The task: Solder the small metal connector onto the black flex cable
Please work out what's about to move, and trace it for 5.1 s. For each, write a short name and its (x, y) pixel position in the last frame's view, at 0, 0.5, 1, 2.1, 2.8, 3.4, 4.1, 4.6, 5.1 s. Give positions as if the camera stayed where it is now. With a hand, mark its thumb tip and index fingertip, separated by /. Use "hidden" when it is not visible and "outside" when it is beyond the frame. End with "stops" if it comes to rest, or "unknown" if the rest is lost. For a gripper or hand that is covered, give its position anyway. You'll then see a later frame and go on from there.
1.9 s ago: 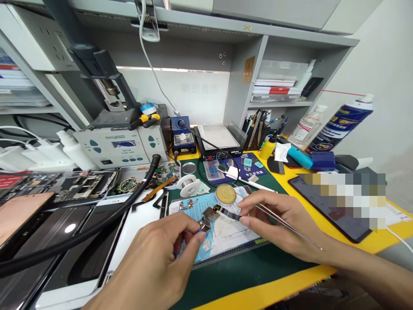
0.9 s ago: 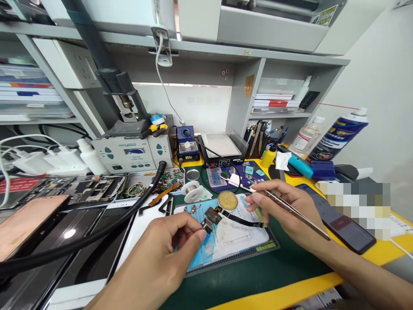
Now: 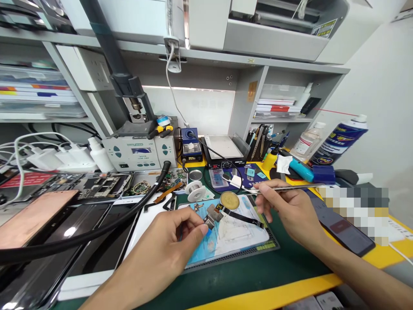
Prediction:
black flex cable with metal connector and blue tab: (220, 211) (222, 212) (225, 216) (226, 219) (228, 221) (228, 221) (230, 223) stops
silver metal tweezers: (281, 189) (276, 191) (266, 201) (261, 203) stops
left hand: (211, 222)/(202, 243) (213, 223)/(202, 245) (214, 230)/(203, 253) (212, 231)/(201, 256) stops
right hand: (258, 187)/(255, 194) (256, 195)/(249, 190) (249, 205)/(246, 204) (249, 207)/(248, 207) (249, 209)/(247, 209) (247, 210)/(245, 210) (248, 211)/(246, 211) stops

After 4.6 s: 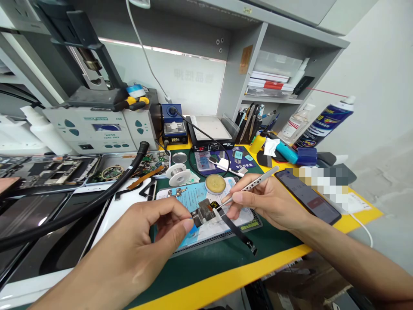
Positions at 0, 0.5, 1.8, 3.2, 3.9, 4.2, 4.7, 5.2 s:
left hand: (195, 217)/(183, 242) (194, 218)/(183, 243) (196, 215)/(185, 238) (196, 215)/(184, 238) (198, 212)/(185, 237) (199, 211)/(185, 238) (202, 212)/(187, 237) (196, 210)/(184, 235)

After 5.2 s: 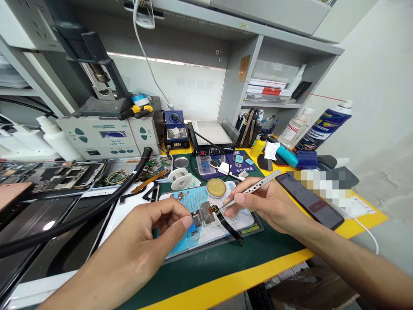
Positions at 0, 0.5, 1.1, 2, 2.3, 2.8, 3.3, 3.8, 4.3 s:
black flex cable with metal connector and blue tab: (214, 210) (214, 211) (213, 210) (213, 211) (212, 210) (210, 210) (206, 210) stops
left hand: (197, 213)/(186, 238) (197, 214)/(187, 238) (200, 212)/(186, 240) (200, 214)/(187, 238) (199, 214)/(186, 238) (199, 216)/(185, 236) (193, 212)/(182, 230) (195, 223)/(183, 221) (191, 221)/(184, 222)
right hand: (235, 196)/(232, 197) (236, 196)/(233, 197) (236, 197)/(232, 200) (236, 196)/(233, 201) (235, 195)/(233, 200) (235, 195)/(233, 200) (233, 195)/(231, 201) (223, 202)/(222, 205) (223, 205)/(221, 209)

